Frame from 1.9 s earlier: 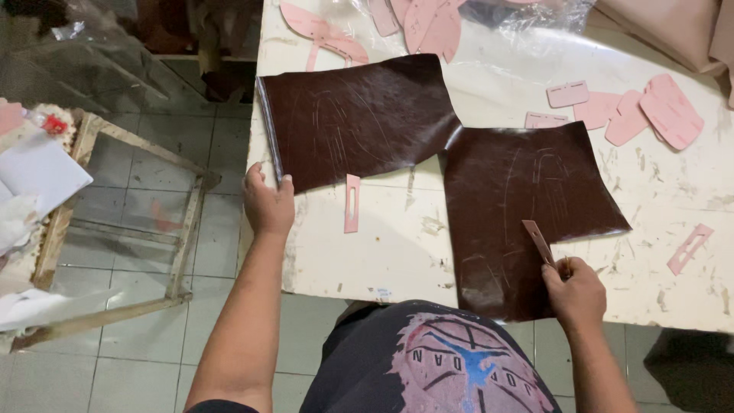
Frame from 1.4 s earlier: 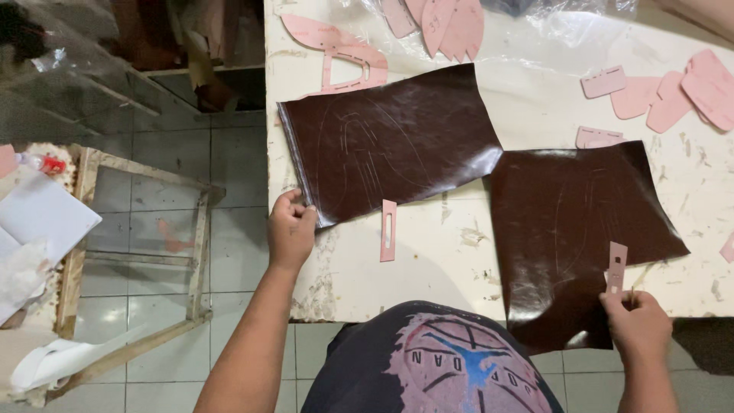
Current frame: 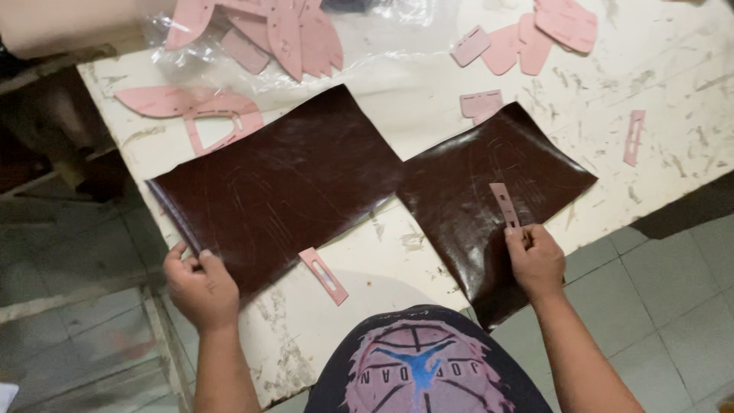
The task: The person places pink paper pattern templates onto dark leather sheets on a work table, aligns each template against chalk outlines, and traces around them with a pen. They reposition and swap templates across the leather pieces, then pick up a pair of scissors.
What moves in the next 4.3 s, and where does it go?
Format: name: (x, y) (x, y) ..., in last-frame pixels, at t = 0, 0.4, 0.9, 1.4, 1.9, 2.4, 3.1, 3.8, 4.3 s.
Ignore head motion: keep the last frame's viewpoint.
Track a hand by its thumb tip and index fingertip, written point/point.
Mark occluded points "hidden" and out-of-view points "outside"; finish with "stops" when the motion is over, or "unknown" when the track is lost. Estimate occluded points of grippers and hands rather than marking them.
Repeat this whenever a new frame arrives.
dark brown leather sheet: (396, 174) (373, 166) (339, 159) (351, 163) (364, 163) stops
pink strip template with two square holes: (506, 210) (508, 202) (507, 198) (508, 196) (448, 203) (338, 188) (335, 186) stops
left hand: (205, 254)/(185, 244) (196, 239)/(187, 228) (189, 237)/(181, 223) (299, 229)/(289, 208) (314, 220)/(296, 192) (331, 215)/(317, 189) (343, 212)/(320, 177) (323, 210)/(319, 179) (339, 210)/(318, 180)
right hand: (509, 230)/(520, 236) (506, 222)/(519, 232) (505, 224)/(517, 231) (501, 219)/(515, 229) (459, 224)/(461, 219) (354, 207)/(368, 216) (358, 200)/(344, 179) (345, 212)/(339, 180) (360, 201)/(340, 180)

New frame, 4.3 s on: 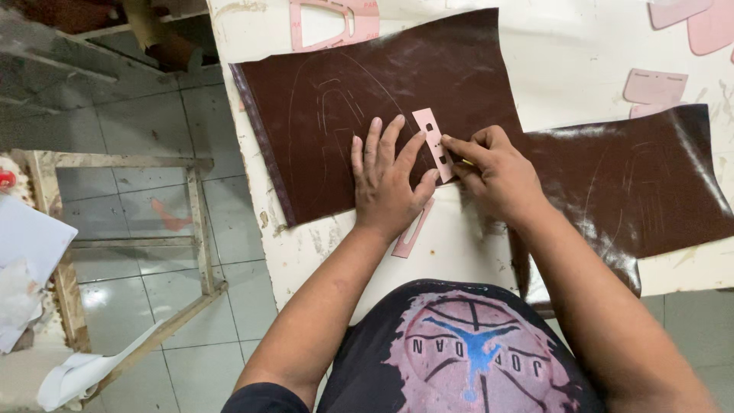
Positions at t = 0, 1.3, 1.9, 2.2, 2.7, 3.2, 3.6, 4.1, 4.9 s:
thin gold pen: hidden (477, 164) (465, 169) (471, 164) (474, 164) hidden hidden hidden (469, 146)
left hand: (433, 175)/(421, 133) (437, 178)/(432, 144) (424, 169)/(432, 142) (422, 168)/(432, 142) (415, 170)/(433, 141) (439, 179)/(431, 144) stops
right hand: (459, 172)/(445, 140) (467, 166)/(454, 139) (465, 172)/(454, 140) (461, 164)/(454, 140) (455, 168)/(454, 139) (455, 167)/(455, 140) (454, 166)/(455, 139) (455, 165)/(455, 140) (457, 155)/(457, 143)

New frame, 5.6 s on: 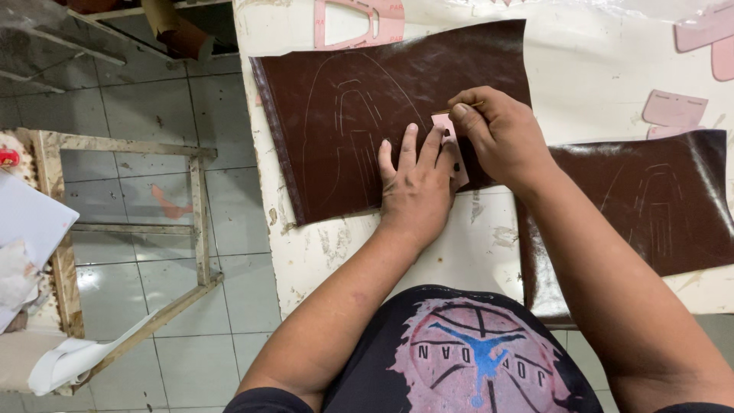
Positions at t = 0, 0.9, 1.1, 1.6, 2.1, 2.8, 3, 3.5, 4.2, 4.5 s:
thin gold pen: (447, 111) (468, 143) (475, 176) (475, 187) (458, 191) (449, 149) (446, 136) (446, 137) (460, 123) (452, 132)
left hand: (454, 180)/(449, 145) (454, 186)/(449, 143) (454, 188)/(447, 143) (450, 178)/(448, 148) (450, 177)/(448, 151) (457, 190)/(440, 118) (457, 188)/(438, 118) (452, 190)/(445, 147) stops
right hand: (458, 107)/(456, 103) (469, 150)/(474, 146) (480, 179)/(484, 174) (481, 191)/(486, 185) (464, 201)/(466, 193) (454, 169)/(460, 165) (450, 145)/(454, 141) (449, 136)/(456, 131) (463, 120)/(467, 117) (456, 129)/(462, 125)

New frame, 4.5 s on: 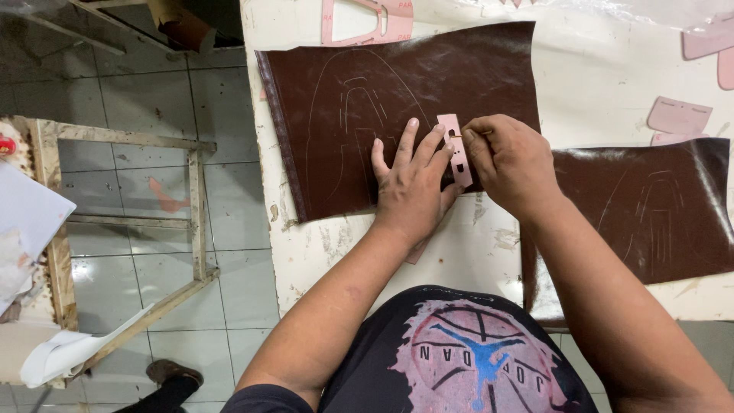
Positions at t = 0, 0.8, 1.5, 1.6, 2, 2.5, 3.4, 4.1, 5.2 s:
pink strip template with two square holes: (454, 150) (454, 150) (454, 150) (454, 150) (454, 150) (454, 150) (435, 82) (479, 144) (482, 148)
thin gold pen: (461, 137) (475, 151) (466, 159) (473, 164) (470, 177) hidden hidden hidden hidden
left hand: (461, 191)/(451, 149) (466, 188)/(449, 152) (461, 194)/(451, 151) (460, 192)/(450, 152) (462, 192)/(450, 151) (463, 189)/(451, 147) (438, 119)/(429, 79) (482, 177)/(475, 144) (472, 170)/(480, 148)
right hand: (466, 133)/(471, 129) (480, 145)/(485, 143) (475, 165)/(478, 158) (479, 166)/(483, 161) (474, 181)/(478, 177) (505, 153)/(506, 153) (504, 148)/(508, 135) (516, 150)/(517, 137) (499, 181)/(503, 161)

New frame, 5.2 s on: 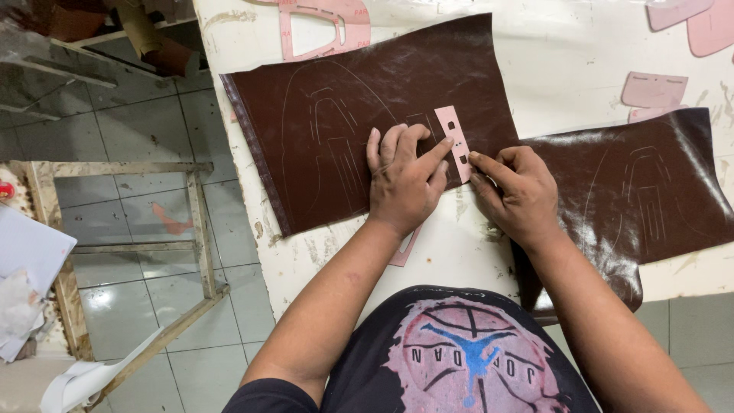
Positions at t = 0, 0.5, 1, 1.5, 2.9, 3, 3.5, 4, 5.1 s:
thin gold pen: hidden (488, 176) hidden hidden hidden (496, 194) (508, 182) (472, 104) (484, 169)
left hand: (446, 168)/(451, 145) (451, 170)/(452, 144) (437, 167)/(453, 144) (444, 166)/(451, 142) (460, 178)/(451, 145) (460, 177)/(451, 144) (460, 175)/(450, 140) (451, 171)/(449, 145) (461, 173)/(453, 145)
right hand: (474, 175)/(475, 156) (483, 173)/(478, 156) (477, 176)/(481, 158) (472, 178)/(476, 157) (508, 189)/(507, 169) (490, 198)/(492, 174) (505, 183)/(500, 168) (472, 103)/(466, 99) (491, 173)/(494, 170)

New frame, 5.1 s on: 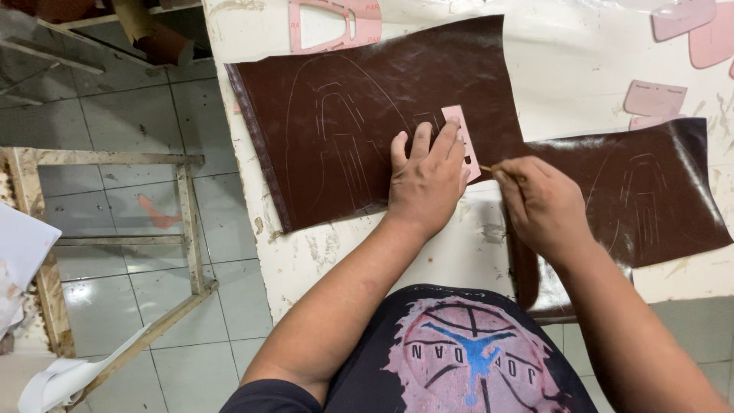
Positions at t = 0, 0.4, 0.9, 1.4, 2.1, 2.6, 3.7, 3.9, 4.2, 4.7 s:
thin gold pen: (491, 169) (487, 184) (478, 189) (472, 167) (473, 132) (452, 112) (469, 127) (470, 122) (484, 130) (490, 154)
right hand: (498, 173)/(501, 170) (493, 190)/(495, 187) (483, 194)/(488, 189) (479, 172)/(482, 168) (480, 135)/(483, 132) (461, 116)/(463, 111) (473, 123)/(478, 122) (473, 125)/(478, 122) (485, 126)/(490, 126) (491, 150)/(497, 148)

